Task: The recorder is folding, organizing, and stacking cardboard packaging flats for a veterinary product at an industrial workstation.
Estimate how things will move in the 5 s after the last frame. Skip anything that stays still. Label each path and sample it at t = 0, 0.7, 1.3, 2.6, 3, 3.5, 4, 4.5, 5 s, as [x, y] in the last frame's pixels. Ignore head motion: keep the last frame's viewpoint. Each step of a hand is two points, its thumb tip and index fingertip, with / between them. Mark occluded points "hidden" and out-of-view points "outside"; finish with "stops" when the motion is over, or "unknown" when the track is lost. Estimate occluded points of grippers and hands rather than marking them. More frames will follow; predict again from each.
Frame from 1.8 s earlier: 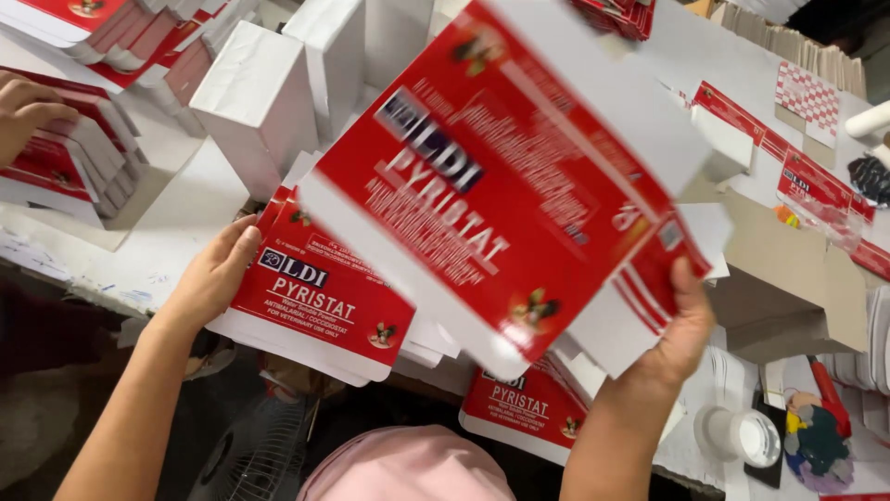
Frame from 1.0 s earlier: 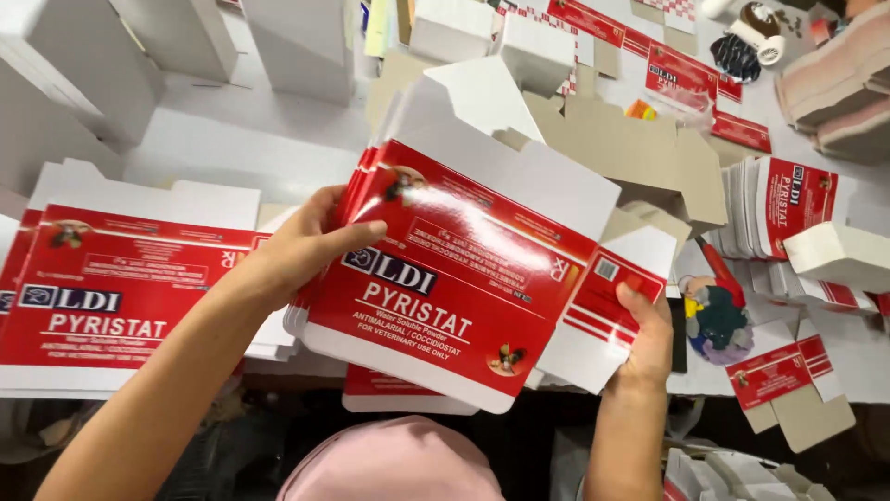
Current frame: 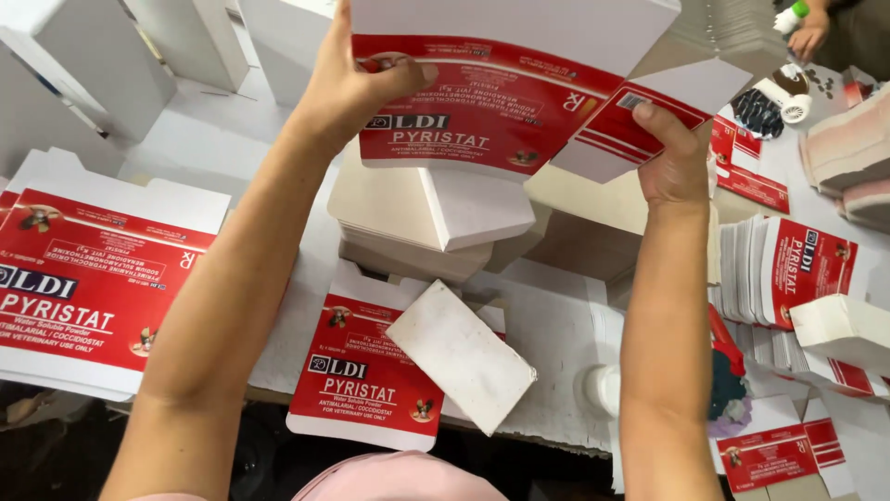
bundle of red and white carton flats: [521, 84] [537, 75] [534, 40] [540, 55] [534, 134] [507, 258] [522, 212] [392, 183] [168, 73]
left hand: [420, 68]/[398, 6] [422, 112]/[348, 11] [394, 31]/outside [424, 75]/[398, 6] [407, 108]/[392, 74] [430, 193]/[434, 183] [448, 277]/[430, 218] [292, 234]/[313, 223] [87, 109]/[110, 110]
right hand: [645, 115]/[672, 68] [616, 84]/[690, 40] [651, 99]/[696, 20] [621, 108]/[646, 59] [637, 180]/[712, 101] [633, 294]/[640, 260] [622, 268]/[641, 233] [514, 248]/[556, 210] [306, 97]/[384, 74]

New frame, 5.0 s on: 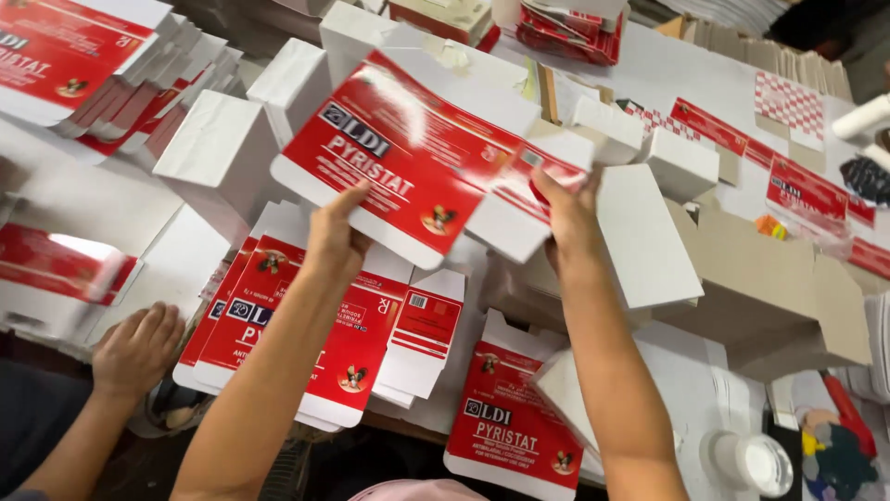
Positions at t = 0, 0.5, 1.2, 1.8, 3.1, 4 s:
bundle of red and white carton flats: [424, 153] [380, 163] [396, 194] [397, 195] [400, 184] [366, 175]
left hand: [368, 184]/[370, 181] [334, 177]/[342, 181] [362, 252]/[347, 216] [367, 284]/[358, 257] [362, 269]/[352, 247] [264, 290]/[241, 287]
right hand: [539, 175]/[591, 151] [478, 161]/[487, 152] [465, 196]/[485, 190] [464, 199]/[501, 190] [489, 173]/[473, 194] [419, 324]/[441, 294]

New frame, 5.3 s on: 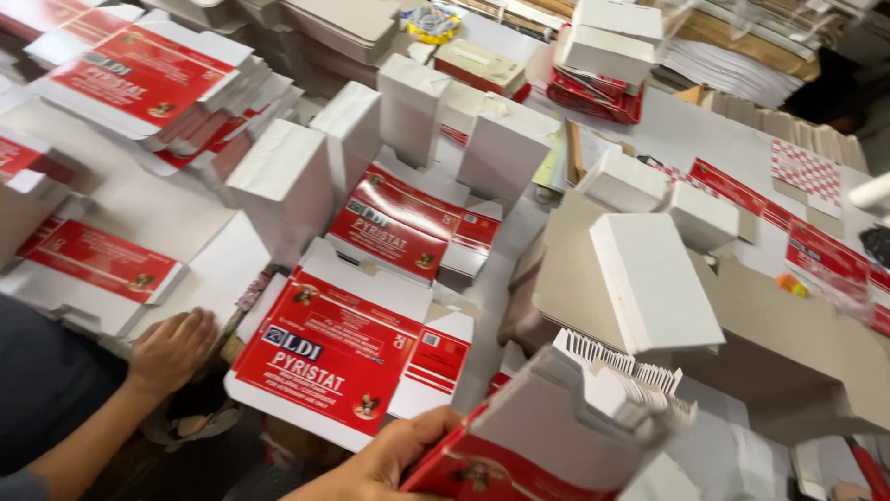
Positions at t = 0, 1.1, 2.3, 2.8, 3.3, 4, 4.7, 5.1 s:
bundle of red and white carton flats: [549, 445] [720, 199] [748, 207] [711, 297] [670, 268] [404, 170] [399, 213] [395, 213]
left hand: [448, 497]/[482, 432] [619, 189]/[610, 133] [649, 235]/[637, 185] [664, 294]/[638, 254] [592, 342]/[577, 307] [342, 204]/[349, 203] [349, 226]/[352, 230] [348, 224]/[359, 225]
right hand: [632, 491]/[615, 462] [831, 269]/[863, 238] [840, 261]/[869, 228] [824, 353]/[849, 316] [773, 356]/[778, 327] [499, 203]/[531, 188] [469, 215]/[507, 225] [469, 235]/[502, 229]

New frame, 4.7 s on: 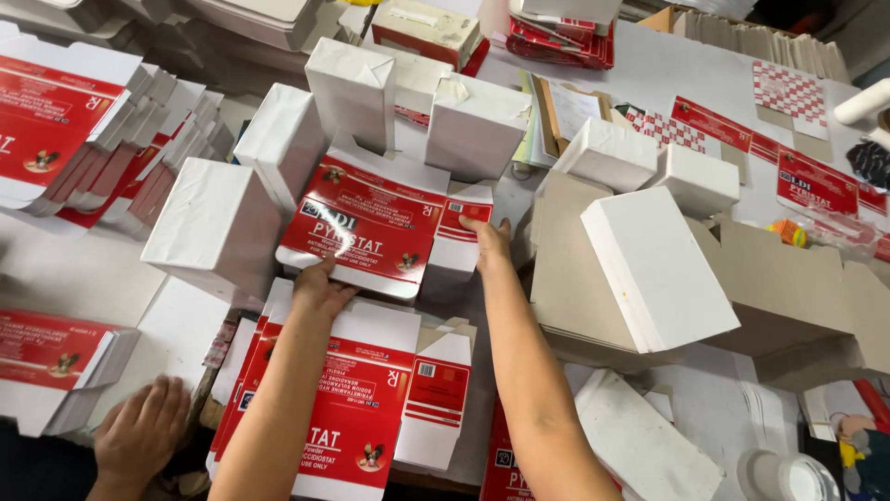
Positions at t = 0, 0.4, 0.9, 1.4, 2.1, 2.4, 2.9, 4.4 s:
bundle of red and white carton flats: [382, 223] [377, 224] [378, 228] [388, 220] [397, 223] [392, 223] [388, 225] [410, 240]
bundle of red and white carton flats: [348, 397] [348, 397] [348, 397] [348, 397] [348, 397] [348, 397] [348, 397] [358, 424]
left hand: [328, 253]/[332, 252] [327, 251]/[339, 247] [238, 333]/[227, 302] [342, 237]/[325, 208] [364, 222]/[339, 186] [338, 245]/[309, 220] [323, 267]/[360, 218] [297, 409]/[257, 395]
right hand: [463, 216]/[504, 216] [466, 237]/[500, 222] [470, 235]/[501, 219] [471, 227]/[502, 215] [475, 236]/[508, 227] [477, 233]/[510, 223] [474, 232]/[506, 222] [478, 438]/[507, 400]

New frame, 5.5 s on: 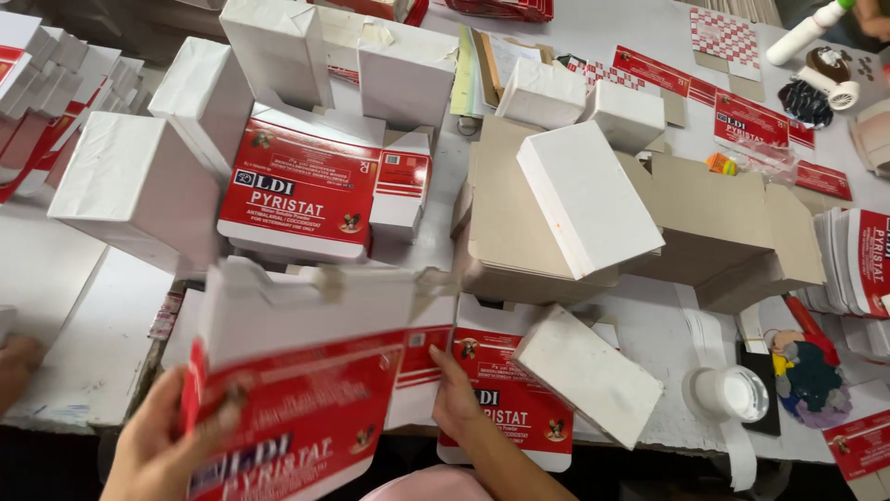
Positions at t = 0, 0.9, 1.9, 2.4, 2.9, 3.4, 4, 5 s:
bundle of red and white carton flats: [313, 390] [736, 154] [764, 137] [851, 144] [836, 178] [810, 167] [871, 152] [686, 157]
left hand: [232, 416]/[221, 375] [565, 161]/[555, 114] [729, 120]/[756, 32] [665, 136]/[627, 86] [779, 96]/[737, 22] [768, 59]/outside [649, 129]/[607, 43] [501, 230]/[482, 175]
right hand: [433, 351]/[421, 339] [800, 201]/[850, 144] [769, 156]/[818, 125] [786, 87]/[775, 44] [741, 110]/[770, 37] [849, 148]/outside [816, 75]/outside [746, 156]/[720, 102]

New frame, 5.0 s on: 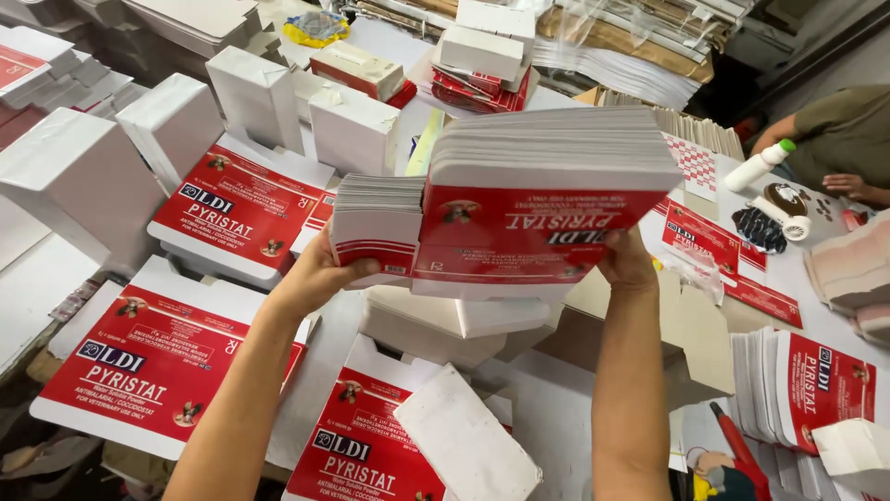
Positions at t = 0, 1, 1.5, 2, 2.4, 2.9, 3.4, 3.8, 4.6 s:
bundle of red and white carton flats: [521, 216] [345, 152] [289, 174] [293, 202] [305, 214] [288, 208] [296, 207] stops
left hand: [377, 267]/[373, 219] [191, 148]/[192, 122] [199, 156]/[186, 153] [215, 186]/[196, 146] [236, 264]/[248, 268] [240, 233]/[266, 239] [252, 236]/[277, 243] [249, 229]/[266, 240] [252, 224]/[268, 240]
right hand: [612, 235]/[600, 190] [408, 208]/[455, 164] [333, 203]/[370, 191] [345, 228]/[394, 214] [351, 231]/[402, 235] [344, 228]/[402, 211] [289, 371]/[343, 365] [280, 378]/[336, 373] [276, 363]/[337, 364]

